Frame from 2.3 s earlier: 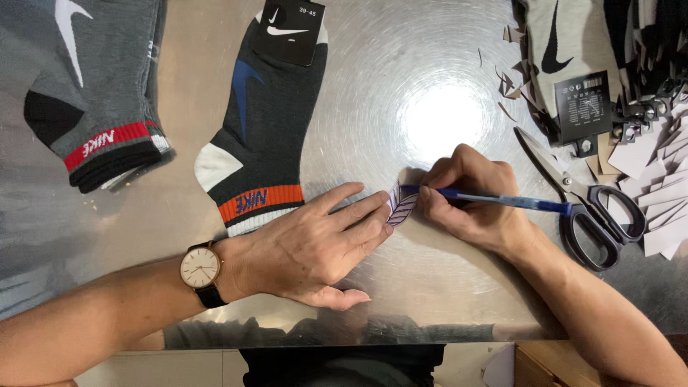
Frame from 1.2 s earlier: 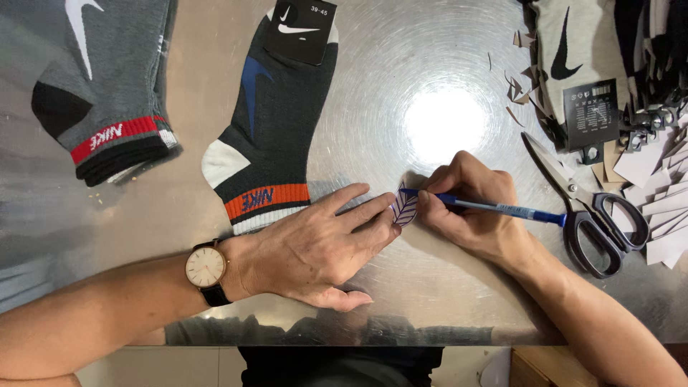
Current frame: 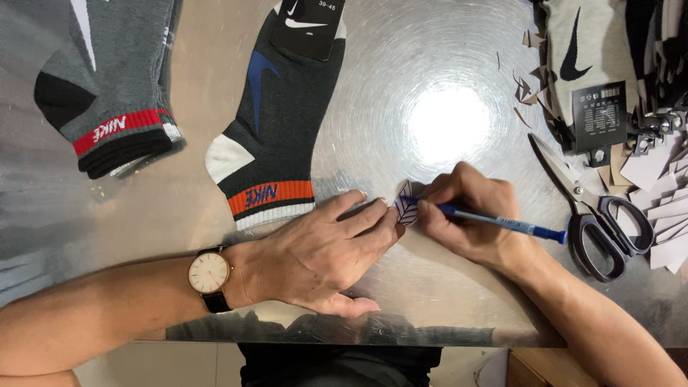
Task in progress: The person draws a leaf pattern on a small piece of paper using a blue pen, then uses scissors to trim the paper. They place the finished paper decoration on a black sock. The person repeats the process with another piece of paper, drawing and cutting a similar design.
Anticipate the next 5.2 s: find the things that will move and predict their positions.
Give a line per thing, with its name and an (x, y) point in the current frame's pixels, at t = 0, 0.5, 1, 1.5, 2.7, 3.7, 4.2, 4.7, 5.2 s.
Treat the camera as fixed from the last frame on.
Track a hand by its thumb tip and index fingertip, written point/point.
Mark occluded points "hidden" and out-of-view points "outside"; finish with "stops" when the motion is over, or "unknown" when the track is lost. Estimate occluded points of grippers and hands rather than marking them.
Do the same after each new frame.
blue pen: (486, 218) (486, 218) (482, 218) (482, 221) (483, 218) (497, 216) (506, 164) (500, 187) (500, 187)
paper leaf with drawn pattern: (405, 205) (407, 206) (404, 206) (407, 202) (409, 203) (410, 203) (418, 209) (417, 245) (418, 225)
left hand: (377, 316)/(384, 227) (379, 313)/(383, 225) (377, 311)/(382, 227) (376, 313)/(389, 221) (363, 285)/(385, 238) (356, 285)/(394, 226) (372, 291)/(409, 227) (387, 294)/(403, 240) (384, 281)/(404, 229)
right hand: (419, 207)/(440, 204) (422, 210)/(440, 203) (418, 215)/(434, 208) (419, 223)/(433, 214) (421, 229)/(438, 226) (433, 215)/(449, 208) (503, 140)/(489, 118) (464, 247)/(449, 217) (483, 250)/(467, 189)

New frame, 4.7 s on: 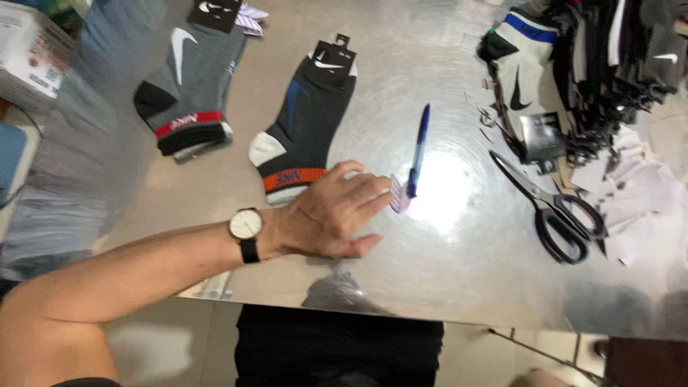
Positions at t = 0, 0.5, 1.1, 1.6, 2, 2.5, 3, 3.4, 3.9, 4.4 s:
blue pen: (419, 151) (419, 151) (419, 151) (419, 151) (419, 151) (419, 151) (419, 151) (455, 138) (479, 138) (502, 122)
paper leaf with drawn pattern: (399, 195) (401, 185) (395, 257) (464, 192) (473, 133) (469, 17) outside outside outside outside
left hand: (381, 238)/(388, 192) (379, 235)/(391, 191) (363, 162)/(357, 122) (433, 205)/(441, 202) (438, 149)/(447, 147) (447, 51)/(455, 45) outside outside outside outside
right hand: (439, 201)/(425, 180) (448, 192)/(432, 153) (409, 326)/(405, 259) (483, 206)/(478, 205) (509, 141)/(514, 110) (479, 106)/(474, 83) (410, 169)/(413, 151) (422, 151)/(432, 135) (416, 147)/(431, 142) (376, 151)/(388, 146)

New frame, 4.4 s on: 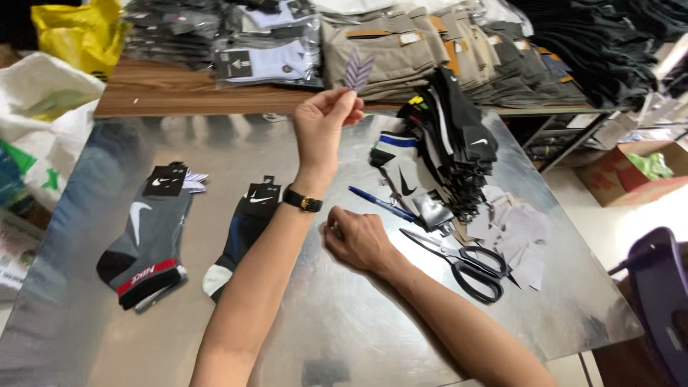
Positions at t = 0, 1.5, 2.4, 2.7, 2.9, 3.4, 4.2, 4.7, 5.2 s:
paper leaf with drawn pattern: (357, 72) (320, 146) (354, 173) (333, 180) (307, 176) (290, 176) (285, 177) (232, 149) (179, 167)
dark socks with orange cuff band: (243, 236) (243, 236) (243, 236) (266, 219) (272, 220) (266, 223) (265, 222) (199, 192) (142, 212)
left hand: (348, 99)/(354, 97) (315, 165)/(318, 164) (335, 171)/(336, 172) (288, 178)/(275, 172) (286, 181)/(275, 180) (279, 178)/(274, 179) (286, 186)/(279, 184) (216, 226)/(217, 214) (156, 227)/(122, 209)
right hand: (328, 230)/(336, 226) (335, 216)/(327, 189) (357, 173)/(359, 170) (342, 178)/(340, 173) (320, 174)/(321, 169) (305, 172)/(307, 166) (292, 156)/(299, 152) (240, 134)/(246, 121) (237, 144)/(248, 133)

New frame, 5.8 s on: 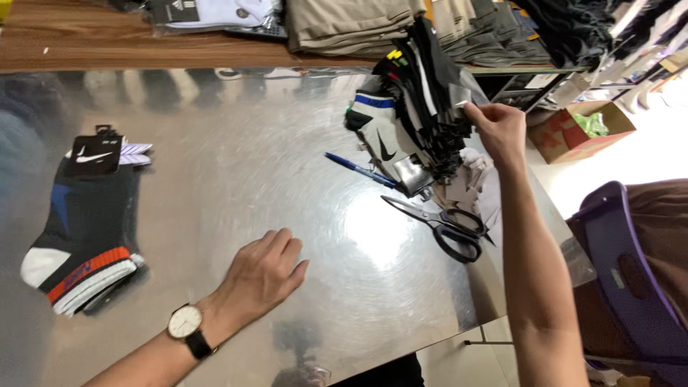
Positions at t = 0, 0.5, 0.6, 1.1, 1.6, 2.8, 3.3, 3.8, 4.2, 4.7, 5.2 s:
plain black Nike socks: (439, 70) (443, 71) (445, 71) (451, 74) (482, 68) (260, 224) (256, 224) (219, 231) stops
small blank white paper piece: hidden hidden hidden hidden hidden hidden hidden (479, 166) (469, 175) (361, 189) (344, 182)
left hand: (302, 266)/(292, 259) (304, 269)/(294, 259) (305, 268)/(295, 257) (306, 268)/(295, 258) (304, 265)/(296, 242) (262, 222)/(267, 192) (263, 223)/(259, 182) (242, 276)/(249, 197) (261, 270)/(256, 199) outside/(367, 332) (362, 322)/(334, 261)
right hand: (471, 101)/(476, 108) (465, 115)/(478, 103) (462, 122)/(471, 103) (458, 114)/(471, 100) (523, 81)/(518, 69) (308, 275)/(312, 232) (300, 310)/(300, 317) (469, 174)/(476, 172) (469, 171)/(475, 174) (367, 190)/(365, 195) (352, 188)/(353, 181)

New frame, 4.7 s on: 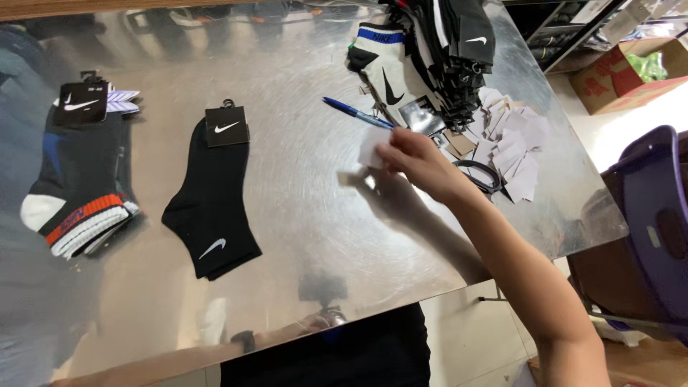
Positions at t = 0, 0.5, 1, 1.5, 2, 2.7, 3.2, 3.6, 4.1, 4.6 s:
small blank white paper piece: (375, 147) (354, 137) (333, 142) (319, 142) (316, 144) (319, 147) (319, 157) (316, 161) (320, 156) (314, 137)
left hand: (346, 369)/(361, 301) (353, 290)/(330, 223) (321, 154)/(313, 152) (312, 150)/(310, 140) (314, 155)/(314, 133) (314, 153)/(317, 149) (313, 155)/(316, 154) (316, 159)/(316, 160) (312, 156)/(317, 160) (308, 144)/(314, 143)
right hand: (382, 148)/(380, 154) (363, 144)/(365, 137) (333, 147)/(334, 133) (329, 154)/(323, 133) (328, 153)/(321, 137) (328, 149)/(324, 142) (327, 152)/(323, 156) (323, 157)/(320, 157) (332, 152)/(325, 151) (467, 195)/(466, 172)

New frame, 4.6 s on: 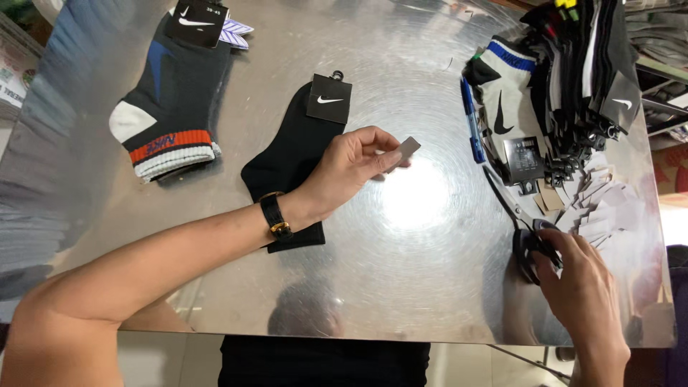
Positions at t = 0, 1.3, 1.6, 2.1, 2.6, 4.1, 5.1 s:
small blank white paper piece: (406, 149) (414, 114) (415, 118) (415, 124) (420, 142) stops
black-handled scissors: (527, 225) (424, 184) stops
left hand: (398, 155)/(403, 155) (407, 130)/(407, 115) (408, 132)/(410, 119) (408, 139)/(412, 125) (413, 154)/(417, 139) stops
right hand: (538, 257)/(545, 232) (410, 221)/(397, 186) (414, 220)/(397, 197) (399, 211)/(396, 203) (415, 209)/(396, 207) (412, 216)/(396, 197) (420, 221)/(396, 201)

